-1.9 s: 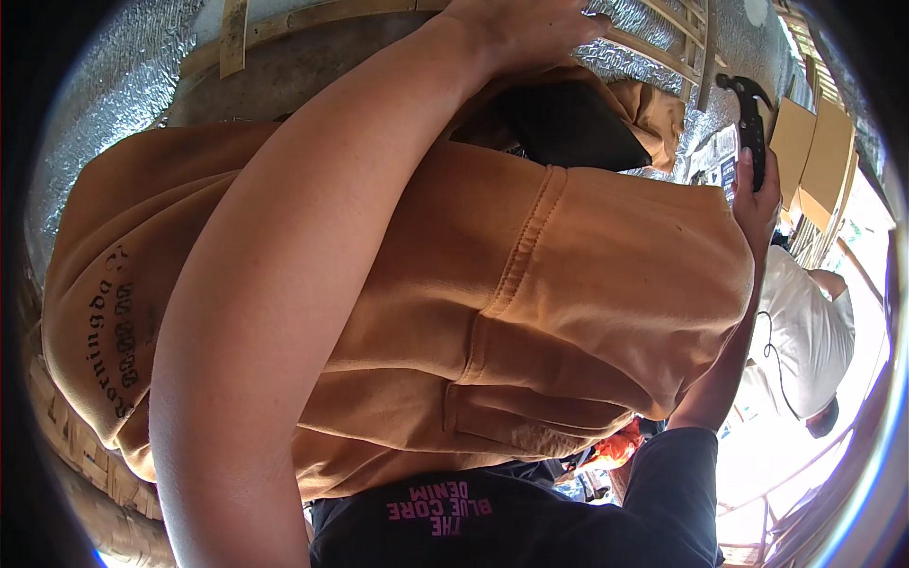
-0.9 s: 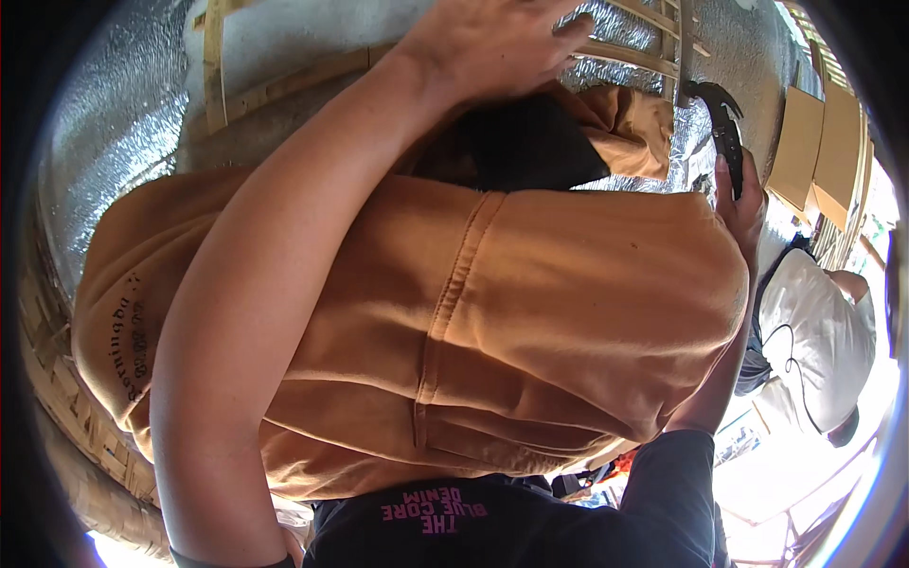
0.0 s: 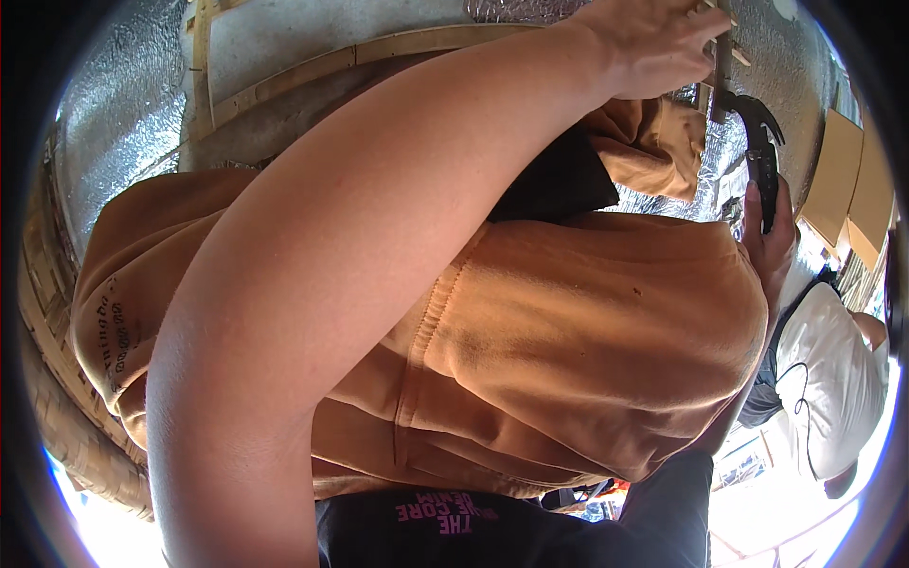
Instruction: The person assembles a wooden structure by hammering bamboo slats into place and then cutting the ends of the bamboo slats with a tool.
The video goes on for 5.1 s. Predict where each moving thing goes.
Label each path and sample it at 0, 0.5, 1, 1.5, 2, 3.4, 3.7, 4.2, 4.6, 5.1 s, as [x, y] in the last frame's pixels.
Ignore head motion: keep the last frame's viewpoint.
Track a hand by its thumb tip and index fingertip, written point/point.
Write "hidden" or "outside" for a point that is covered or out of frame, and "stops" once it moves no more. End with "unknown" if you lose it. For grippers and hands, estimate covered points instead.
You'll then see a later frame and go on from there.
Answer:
black multi-tool hammer: [763, 159] [765, 154] [766, 147] [793, 144] [782, 144] [831, 226] hidden hidden hidden hidden
bamboo slat frame: [440, 35] [317, 63] [192, 76] [195, 61] [200, 52] hidden hidden hidden hidden hidden
left hand: [678, 65]/[691, 57] [697, 65]/[730, 51] [677, 58]/[683, 55] [666, 49]/[678, 44] [673, 47]/[680, 43] [762, 2]/outside unknown
right hand: [752, 183]/[756, 172] [750, 176]/[755, 168] [758, 174]/[764, 162] [774, 169]/[785, 158] [772, 167]/[783, 157] [816, 259]/[798, 252] [857, 254]/[855, 240] unknown

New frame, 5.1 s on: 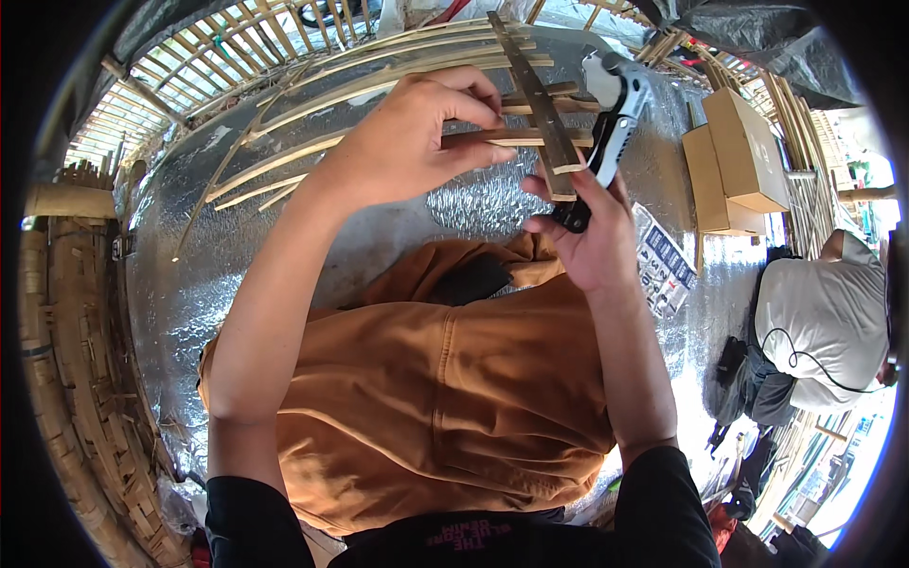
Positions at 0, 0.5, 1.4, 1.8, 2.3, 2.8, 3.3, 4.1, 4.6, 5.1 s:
black multi-tool hammer: [608, 142] [575, 155] [580, 155] [582, 146] [576, 147] [589, 165] [595, 173] [577, 167] [576, 168] [563, 165]
bamboo slat frame: [391, 82] [380, 89] [405, 92] [418, 113] [414, 108] [385, 119] [364, 112] [363, 150] [360, 160] [331, 167]
left hand: [491, 160]/[493, 137] [487, 156]/[492, 132] [474, 162]/[489, 140] [515, 230]/[552, 114] [526, 197]/[543, 120] [534, 185]/[523, 113] [528, 192]/[525, 124] [473, 250]/[476, 194] [465, 261]/[467, 207] [423, 261]/[419, 212]
right hand: [578, 155]/[567, 145] [571, 164]/[534, 151] [559, 170]/[534, 155] [561, 167]/[531, 147] [546, 172]/[529, 144] [567, 150]/[563, 148] [573, 167]/[576, 169] [553, 173]/[557, 174] [552, 172]/[556, 173] [542, 175]/[546, 176]

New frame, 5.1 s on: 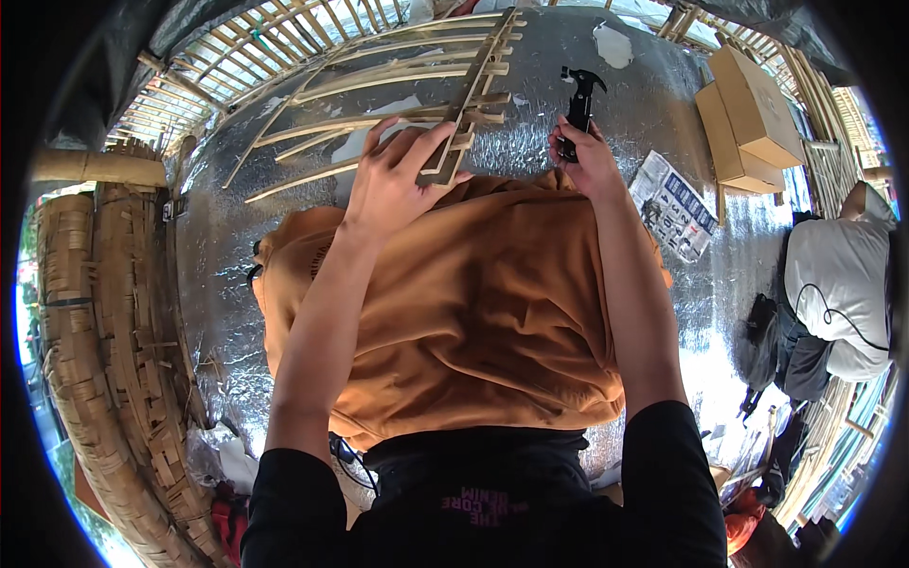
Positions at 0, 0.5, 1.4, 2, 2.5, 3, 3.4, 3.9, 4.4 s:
black multi-tool hammer: [578, 111] [578, 113] [576, 113] [571, 114] [570, 115] [566, 110] [557, 108] [551, 118] [559, 122]
left hand: [457, 174]/[452, 126] [465, 174]/[446, 120] [460, 171]/[450, 136] [459, 173]/[460, 137] [464, 171]/[462, 137] [465, 172]/[464, 139] [460, 170]/[462, 138] [469, 185]/[461, 147] [460, 174]/[449, 122]
right hand: [560, 119]/[564, 122] [562, 121]/[564, 123] [559, 121]/[562, 123] [555, 124]/[556, 124] [553, 125]/[554, 126] [548, 124]/[551, 125] [542, 126]/[547, 131] [545, 139]/[553, 153] [550, 142]/[554, 156]

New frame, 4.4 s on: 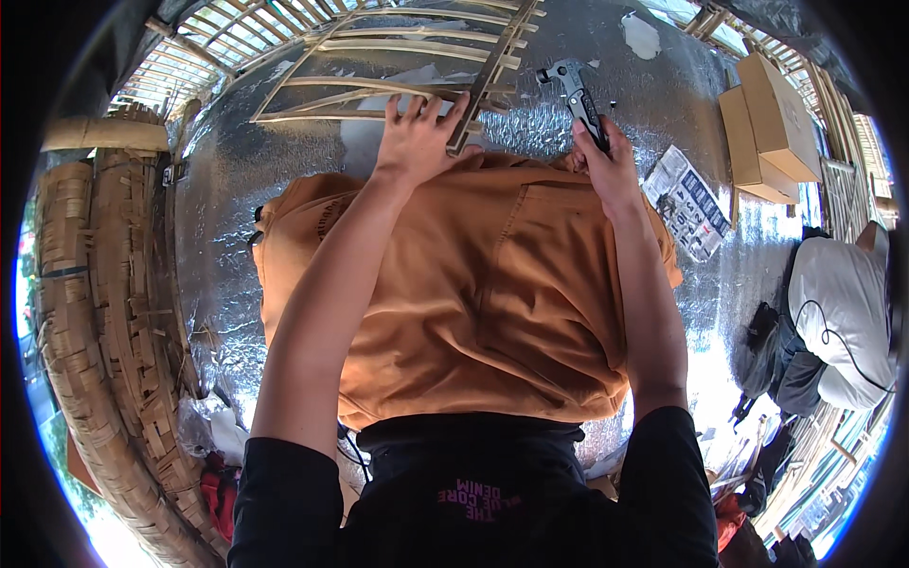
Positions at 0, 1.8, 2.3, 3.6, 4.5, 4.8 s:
bamboo slat frame: [398, 64] [401, 53] [398, 44] [387, 55] [344, 89] [339, 88]
left hand: [474, 149]/[467, 94] [447, 116]/[444, 84] [435, 84]/[437, 69] [447, 114]/[421, 78] [431, 95]/[420, 78] [431, 97]/[416, 71]

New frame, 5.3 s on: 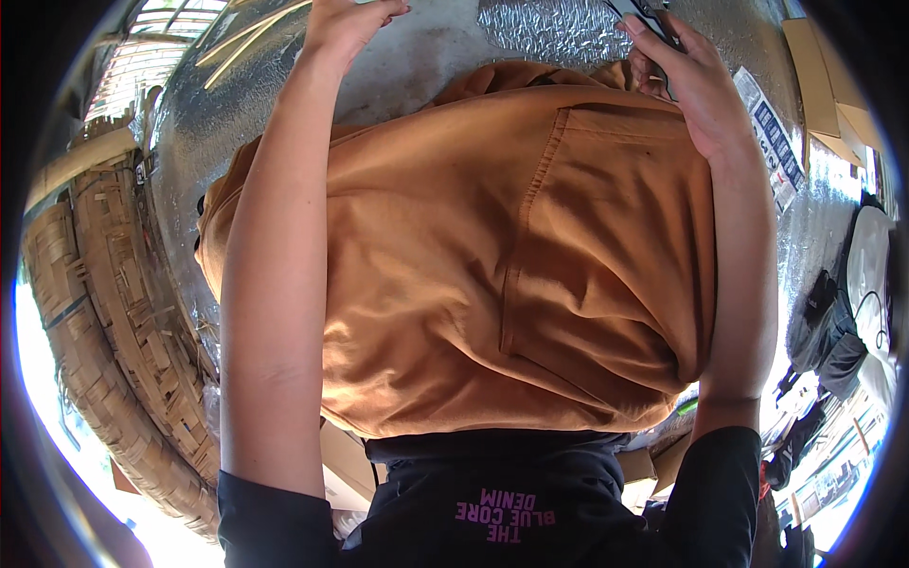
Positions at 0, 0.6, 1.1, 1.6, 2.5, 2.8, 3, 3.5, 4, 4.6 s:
black multi-tool hammer: [642, 14] [632, 10] [633, 10] [631, 12] [631, 15] [631, 14] [630, 14] [631, 16] [629, 15] [615, 11]
bamboo slat frame: [263, 28] [253, 34] [259, 37] [248, 45] [229, 64] [228, 64] [229, 64] [228, 67] [225, 68] [252, 45]
left hand: [407, 2]/outside outside outside outside outside outside outside outside outside outside

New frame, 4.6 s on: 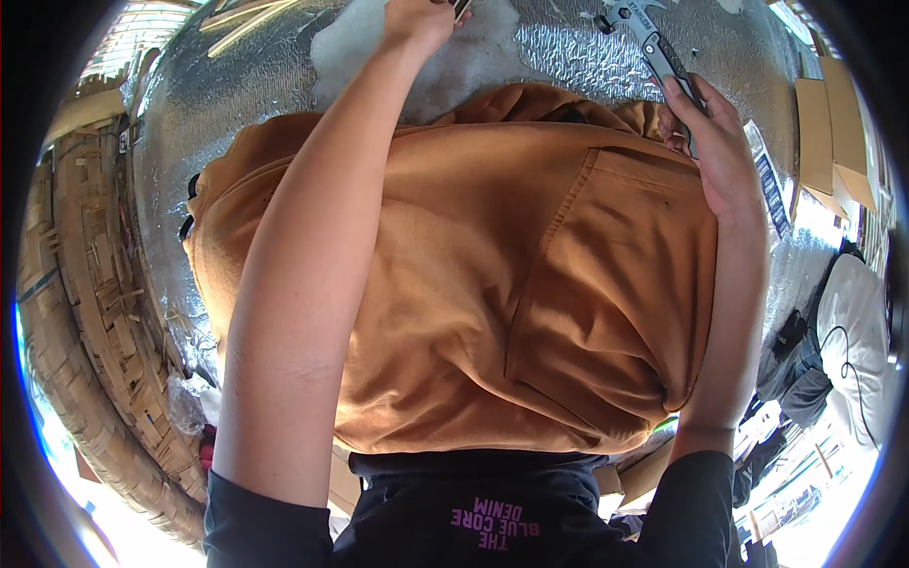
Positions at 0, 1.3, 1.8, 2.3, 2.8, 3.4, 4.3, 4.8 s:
black multi-tool hammer: [660, 60] [654, 62] [648, 72] [551, 9] outside [533, 6] outside outside
bamboo slat frame: [270, 14] outside outside outside outside outside outside outside
left hand: outside [457, 12]/[349, 16] [461, 21]/[344, 31] [471, 26]/[353, 33] unknown
right hand: [663, 82]/[660, 96] [657, 85]/[658, 102] [649, 98]/[648, 111] [568, 35]/[582, 18] outside [538, 26]/[554, 17] outside/[553, 3] [527, 8]/[546, 7]

